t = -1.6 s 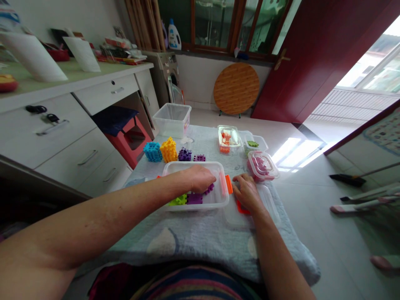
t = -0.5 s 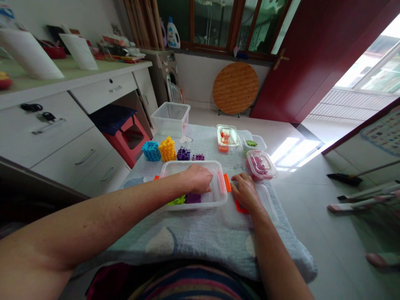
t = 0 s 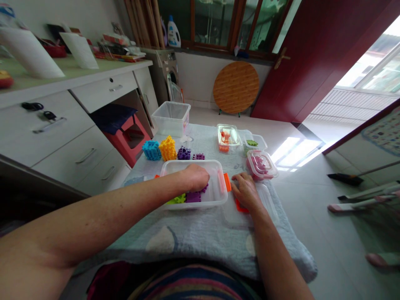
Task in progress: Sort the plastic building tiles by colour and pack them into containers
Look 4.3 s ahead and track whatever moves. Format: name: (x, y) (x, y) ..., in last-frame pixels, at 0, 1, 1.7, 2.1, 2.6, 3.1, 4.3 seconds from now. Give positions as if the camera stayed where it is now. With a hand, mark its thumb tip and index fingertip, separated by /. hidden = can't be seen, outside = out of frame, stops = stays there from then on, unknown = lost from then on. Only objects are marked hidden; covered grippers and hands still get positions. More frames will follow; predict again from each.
stack of magenta gear tiles: (199, 157) (199, 157) (208, 150) (214, 146) (210, 193) (211, 193) (208, 194)
left hand: (203, 184)/(203, 185) (198, 161)/(204, 157) (200, 168)/(204, 161) (207, 154)/(214, 145) (210, 201)/(213, 188) (210, 201)/(213, 187) (161, 176)/(155, 161)
right hand: (232, 183)/(231, 180) (232, 182)/(231, 181) (232, 182)/(231, 180) (232, 183)/(231, 180) (232, 183)/(231, 180) (232, 183)/(231, 180) (268, 204)/(272, 207)

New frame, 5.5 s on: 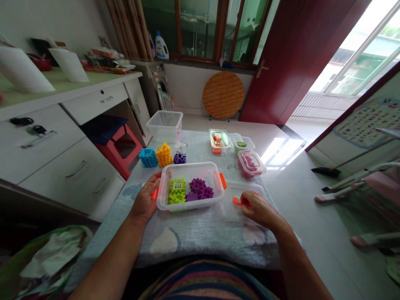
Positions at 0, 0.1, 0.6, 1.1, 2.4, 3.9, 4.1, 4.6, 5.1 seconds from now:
clear box with orange latches: (190, 187) (190, 187) (191, 187) (191, 189) (191, 190) (207, 190) (216, 185) (225, 165) (220, 163)
clear lid with orange handle: (245, 203) (246, 203) (244, 183) (190, 182) (191, 184) (207, 185) (216, 179) (225, 158) (220, 156)
left hand: (162, 179)/(165, 171) (161, 179)/(164, 172) (160, 182)/(161, 178) (157, 181)/(163, 175) (165, 191)/(154, 175) (180, 180)/(181, 172) (183, 171)/(186, 168) (179, 176)/(181, 174) (175, 175)/(180, 174)
right hand: (246, 207)/(243, 207) (248, 206)/(243, 203) (246, 180)/(236, 178) (182, 180)/(181, 184) unknown

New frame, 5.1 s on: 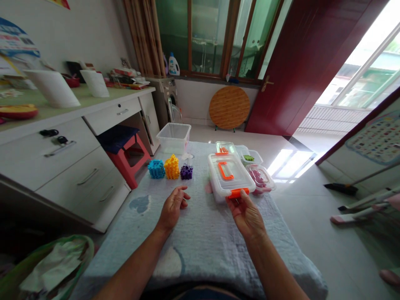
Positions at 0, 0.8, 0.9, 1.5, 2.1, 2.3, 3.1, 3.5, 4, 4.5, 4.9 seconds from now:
clear box with orange latches: (228, 178) (205, 149) stops
clear lid with orange handle: (228, 172) (205, 142) (204, 142) (208, 146) stops
large clear tub with pink label: (174, 138) (174, 138) (174, 138) (174, 138) (174, 138) (174, 138) (174, 138) (174, 138) (174, 136) (175, 134) (180, 123)
left hand: (183, 190)/(187, 188) (185, 192)/(188, 190) (185, 192)/(188, 191) (200, 183)/(200, 176) (205, 155)/(207, 158) (204, 153)/(205, 156) (205, 152)/(206, 156) (199, 149)/(198, 145) (176, 143)/(179, 138) (174, 138)/(173, 138) (166, 137)/(169, 129)
right hand: (241, 190)/(242, 188) (214, 153)/(215, 154) (212, 151)/(214, 152) (210, 159)/(211, 159) (220, 166)/(221, 162) (222, 167)/(223, 164) (224, 172)/(225, 165) (215, 178)/(210, 172) (188, 152)/(182, 147) (182, 146)/(176, 138) (201, 141)/(197, 141)

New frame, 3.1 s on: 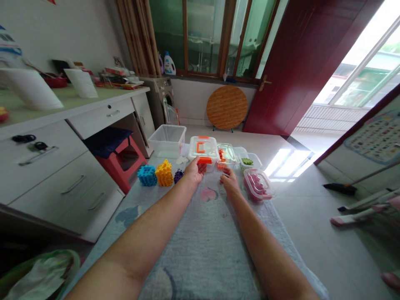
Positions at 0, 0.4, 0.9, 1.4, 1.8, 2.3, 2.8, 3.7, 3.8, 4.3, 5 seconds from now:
large clear tub with pink label: (168, 141) (168, 141) (166, 139) (167, 136) (166, 125) (198, 204) (215, 213) (212, 216) stops
left hand: (200, 156)/(201, 160) (193, 154)/(192, 150) (169, 147)/(172, 141) (167, 142)/(166, 142) (151, 145)/(155, 135) (164, 189)/(168, 173) (175, 237)/(181, 222) (169, 227)/(178, 215) (170, 228)/(179, 216) (173, 194)/(179, 184) (188, 188)/(190, 186)
right hand: (221, 177)/(222, 169) (211, 184)/(206, 178) (182, 157)/(175, 152) (176, 150)/(169, 142) (194, 147)/(189, 146) (239, 202)/(234, 205) (236, 196)/(237, 185) (229, 201)/(226, 196) (230, 199)/(227, 196) (228, 204)/(229, 196) (228, 203)/(226, 196)

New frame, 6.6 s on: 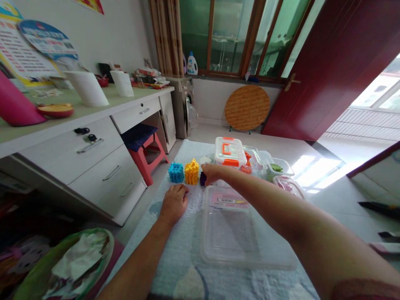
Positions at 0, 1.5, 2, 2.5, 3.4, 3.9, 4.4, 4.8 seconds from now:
stack of dark purple tiles: (204, 178) (239, 228) (244, 233) (240, 230) (244, 231) (249, 221) stops
left hand: (185, 195)/(189, 193) (186, 195)/(190, 193) (186, 195)/(189, 193) (186, 195)/(189, 193) (187, 195)/(189, 194) (187, 195)/(189, 194) (184, 189)/(186, 188) (190, 179)/(198, 154)
right hand: (208, 187)/(202, 171) (248, 239)/(234, 222) (252, 245)/(234, 221) (242, 224)/(240, 223) (243, 229)/(246, 231) (276, 199)/(267, 188) unknown

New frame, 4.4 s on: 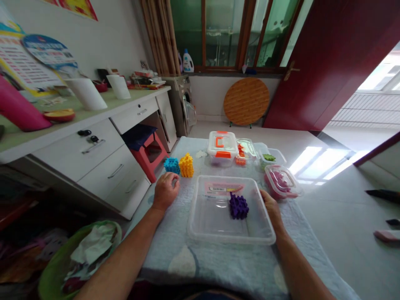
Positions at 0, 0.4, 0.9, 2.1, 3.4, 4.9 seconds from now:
stack of yellow tiles: (186, 162) (186, 162) (188, 162) (223, 213) (230, 227) (208, 232)
left hand: (177, 180)/(179, 179) (183, 171)/(190, 148) (186, 169)/(194, 152) (216, 220)/(229, 205) (220, 235)/(219, 221) (234, 239)/(233, 244)

